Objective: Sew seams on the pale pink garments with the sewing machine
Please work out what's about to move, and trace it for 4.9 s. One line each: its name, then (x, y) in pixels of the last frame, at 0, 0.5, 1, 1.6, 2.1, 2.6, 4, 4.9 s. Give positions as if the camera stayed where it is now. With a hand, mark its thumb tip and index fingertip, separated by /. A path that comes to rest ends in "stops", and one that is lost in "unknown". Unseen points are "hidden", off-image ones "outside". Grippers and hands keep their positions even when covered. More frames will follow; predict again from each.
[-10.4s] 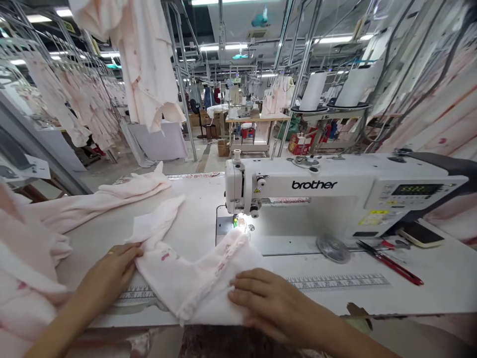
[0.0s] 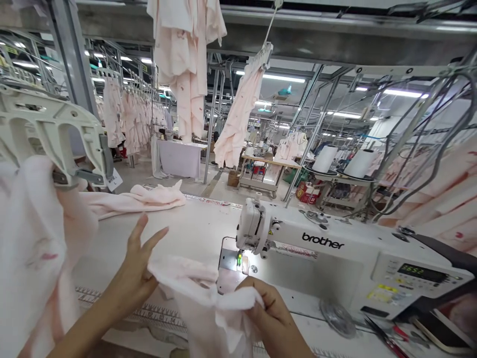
small pale pink ruffled garment piece: (209, 303) (187, 303) (181, 286) (193, 261) (205, 253) (206, 252) (206, 245) (205, 245)
right hand: (246, 298)/(236, 309) (233, 260)/(230, 279) (216, 320)/(203, 309) (243, 305)/(231, 291) (249, 285)/(245, 276) (245, 305)/(247, 296) (247, 288)/(244, 278) (248, 288)/(247, 287)

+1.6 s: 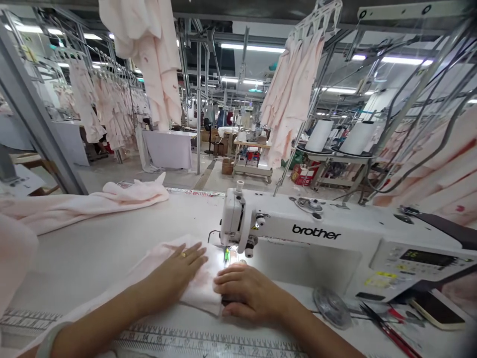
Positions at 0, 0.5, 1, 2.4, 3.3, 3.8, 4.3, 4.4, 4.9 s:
small pale pink ruffled garment piece: (168, 266) (184, 255) (185, 253) (185, 246) (183, 245) (184, 241) (182, 237) stops
left hand: (189, 272)/(209, 261) (212, 272)/(227, 265) (207, 278)/(232, 278) (211, 267)/(229, 269) (216, 274)/(231, 284) (214, 265)/(231, 271) (214, 260)/(227, 265) (215, 259)/(227, 264) (209, 253)/(223, 257)
right hand: (223, 316)/(213, 296) (234, 286)/(230, 275) (229, 310)/(232, 298) (233, 289)/(229, 277) (234, 288)/(233, 287) (232, 285)/(226, 269) (233, 282)/(229, 266) (233, 281)/(229, 268) (233, 279)/(232, 271)

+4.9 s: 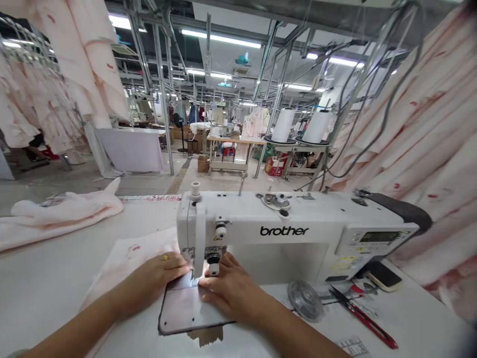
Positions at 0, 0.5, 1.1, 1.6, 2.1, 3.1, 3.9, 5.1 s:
small pale pink ruffled garment piece: (134, 259) (129, 292) outside (145, 356) outside (144, 356) (152, 346) (140, 332)
right hand: (201, 299)/(200, 289) (201, 301)/(199, 294) (195, 296)/(209, 313) (197, 318)/(213, 315) (197, 317)/(198, 308) (196, 314)/(193, 295) (198, 307)/(194, 294) (206, 291)/(203, 286)

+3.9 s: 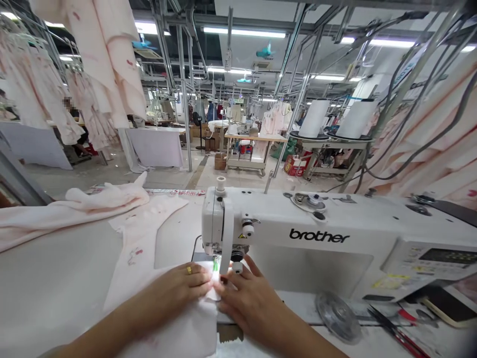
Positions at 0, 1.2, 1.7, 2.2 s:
small pale pink ruffled garment piece: (175, 333) (165, 316) (163, 289) (176, 307)
left hand: (203, 292)/(219, 290) (198, 277)/(214, 279) (165, 238)/(166, 233) outside
right hand: (218, 303)/(214, 289) (226, 288)/(223, 282) (224, 287)/(221, 281) outside/(182, 347)

